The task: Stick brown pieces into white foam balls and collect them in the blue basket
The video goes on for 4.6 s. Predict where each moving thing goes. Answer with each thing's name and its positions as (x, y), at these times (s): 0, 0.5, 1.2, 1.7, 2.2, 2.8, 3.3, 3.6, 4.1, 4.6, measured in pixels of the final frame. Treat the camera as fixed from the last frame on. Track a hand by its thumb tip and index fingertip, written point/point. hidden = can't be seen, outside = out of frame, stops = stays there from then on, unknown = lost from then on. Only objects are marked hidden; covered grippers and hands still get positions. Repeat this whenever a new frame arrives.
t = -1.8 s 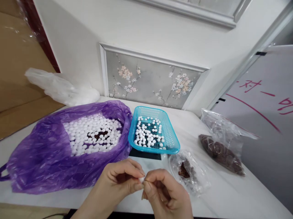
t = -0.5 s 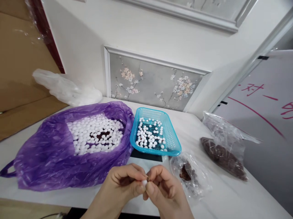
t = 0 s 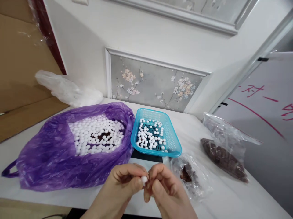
white foam ball: (144, 180) (144, 184) (134, 180) (142, 181) (145, 165) hidden hidden hidden hidden hidden
small brown piece: (148, 178) (148, 181) (138, 178) hidden hidden hidden hidden hidden hidden hidden
white foam ball: hidden hidden hidden hidden hidden hidden hidden hidden (137, 159) (160, 171)
left hand: (146, 180)/(145, 180) (148, 186)/(147, 184) (133, 177)/(137, 181) (150, 184)/(139, 169) (145, 153)/(148, 156) (150, 136)/(151, 132) (105, 133)/(109, 134) (101, 148)/(105, 148) (138, 159)/(138, 156) (160, 171)/(160, 168)
right hand: (155, 182)/(151, 182) (148, 184)/(150, 184) (151, 179)/(148, 182) (157, 180)/(152, 187) (193, 174)/(190, 175) (182, 173)/(179, 181) unknown

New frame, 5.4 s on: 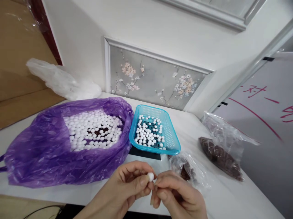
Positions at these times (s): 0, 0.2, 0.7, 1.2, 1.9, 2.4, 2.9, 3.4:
white foam ball: (151, 176) (148, 175) (143, 172) (144, 178) (145, 178) (145, 179) (145, 179) (147, 182)
small brown piece: (154, 184) (157, 188) (153, 184) (152, 185) (152, 185) (150, 184) (150, 181) (151, 179)
left hand: (151, 177)/(154, 177) (148, 174)/(149, 170) (145, 166)/(148, 176) (147, 186)/(144, 179) (145, 180)/(145, 168) (144, 182)/(147, 180) (146, 181)/(146, 178) (149, 187)/(148, 183)
right hand: (162, 192)/(158, 188) (161, 187)/(161, 183) (158, 187)/(156, 187) (157, 189)/(157, 189) (157, 187)/(156, 189) (154, 187)/(153, 190) (154, 185)/(152, 184) (154, 181)/(155, 181)

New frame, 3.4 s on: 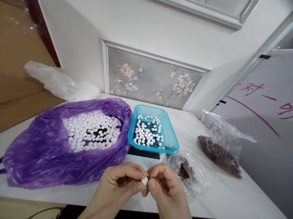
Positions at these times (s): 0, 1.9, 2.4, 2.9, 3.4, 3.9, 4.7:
white foam ball: hidden hidden hidden (135, 162) (140, 169) (139, 172) (139, 174)

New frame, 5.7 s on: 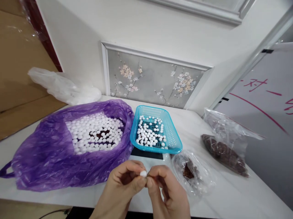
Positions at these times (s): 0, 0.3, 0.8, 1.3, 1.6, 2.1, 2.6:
white foam ball: (143, 174) (143, 172) (148, 185) (150, 183) (151, 183) hidden hidden
small brown piece: (147, 176) (147, 175) (151, 181) (153, 180) (155, 180) hidden hidden
left hand: (147, 177)/(142, 175) (146, 174)/(144, 173) (152, 191)/(147, 186) (152, 187)/(150, 183) (153, 190)/(152, 187) (147, 139)/(152, 129) (107, 144)/(114, 144)
right hand: (151, 176)/(149, 182) (155, 178)/(152, 176) (154, 182)/(153, 181) (161, 179)/(154, 175) (157, 178)/(155, 176) (192, 167)/(186, 170) (186, 170)/(181, 175)

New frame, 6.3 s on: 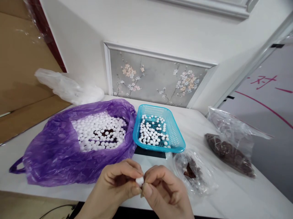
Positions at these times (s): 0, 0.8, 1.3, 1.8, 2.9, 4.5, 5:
white foam ball: (140, 181) (142, 184) (145, 183) (143, 175) (137, 177) hidden hidden
small brown piece: (143, 185) (146, 184) (149, 180) (142, 171) (140, 176) hidden hidden
left hand: (142, 187)/(139, 180) (144, 190)/(143, 181) (146, 189)/(147, 182) (143, 177)/(141, 170) (138, 180)/(142, 175) (38, 129)/(37, 125) (105, 147)/(115, 150)
right hand: (145, 185)/(146, 188) (151, 187)/(150, 180) (153, 182)/(152, 182) (166, 171)/(154, 177) (139, 178)/(139, 182) unknown

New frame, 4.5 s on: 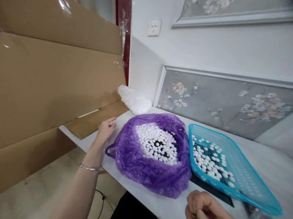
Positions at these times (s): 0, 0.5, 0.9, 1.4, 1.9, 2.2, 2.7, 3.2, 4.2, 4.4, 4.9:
small brown piece: hidden hidden hidden (241, 212) (226, 202) (224, 201) (220, 200) (224, 204) (231, 204) (229, 180) hidden
white foam ball: hidden hidden hidden (214, 191) (212, 192) (214, 195) (214, 200) (219, 206) (227, 207) (227, 180) hidden
left hand: (118, 122)/(117, 118) (169, 154)/(176, 161) (182, 155)/(185, 156) (213, 186)/(217, 188) (210, 187)/(214, 194) (212, 192)/(214, 198) (216, 198)/(213, 196) (226, 209)/(217, 203) (235, 206)/(228, 205) (230, 178)/(226, 178) (204, 156)/(212, 153)

